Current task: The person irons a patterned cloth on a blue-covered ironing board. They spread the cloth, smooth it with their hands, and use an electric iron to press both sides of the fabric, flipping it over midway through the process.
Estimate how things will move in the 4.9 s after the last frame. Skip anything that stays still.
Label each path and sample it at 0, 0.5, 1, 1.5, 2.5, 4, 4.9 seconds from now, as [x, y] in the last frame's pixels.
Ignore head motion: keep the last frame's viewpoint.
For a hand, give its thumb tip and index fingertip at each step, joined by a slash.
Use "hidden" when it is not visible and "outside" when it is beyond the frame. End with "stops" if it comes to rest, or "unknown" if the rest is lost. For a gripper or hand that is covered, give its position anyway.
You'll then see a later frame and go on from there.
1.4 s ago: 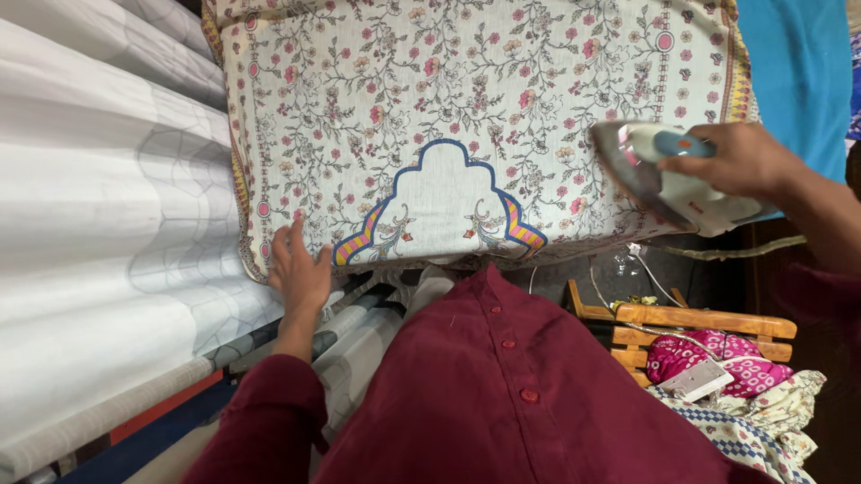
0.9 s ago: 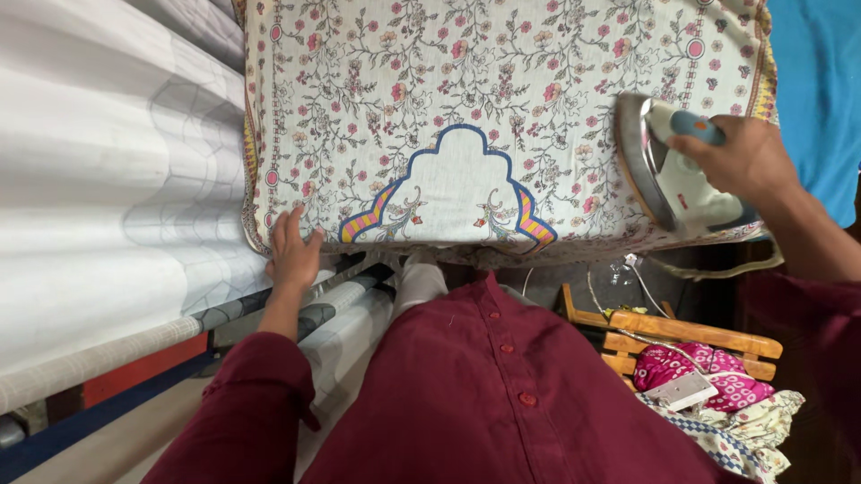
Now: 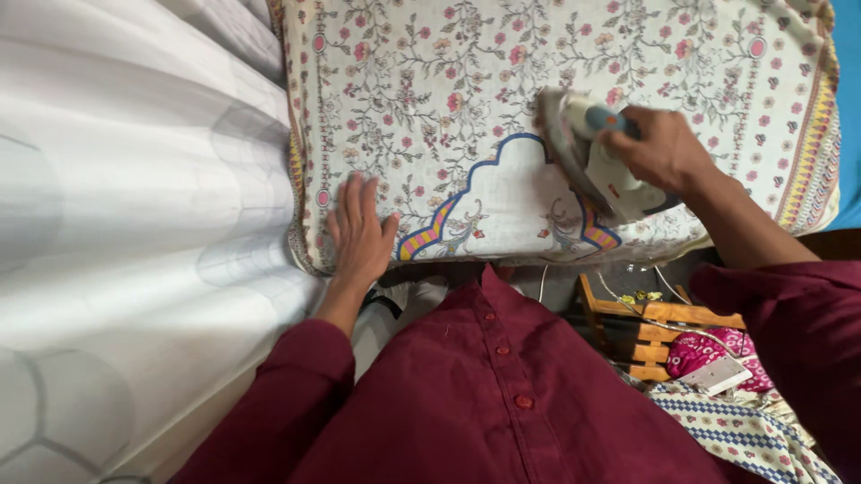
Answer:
white and blue electric iron: [600, 160] [548, 124] [487, 168] [451, 147] [424, 179] [517, 184] [743, 215]
floral patterned cloth: [552, 114] [552, 114] [552, 114] [533, 106] [523, 113] [552, 106] [555, 109]
left hand: [393, 217]/[369, 180] [355, 223]/[320, 197] [318, 206]/[321, 210] [329, 180]/[319, 186] [269, 148]/[261, 144] [263, 136]/[265, 130] [405, 264]/[380, 232]
right hand: [605, 134]/[619, 138] [559, 80]/[569, 106] [476, 142]/[494, 140] [440, 116]/[459, 125] [409, 168]/[428, 157] [509, 173]/[531, 169] [768, 205]/[765, 196]

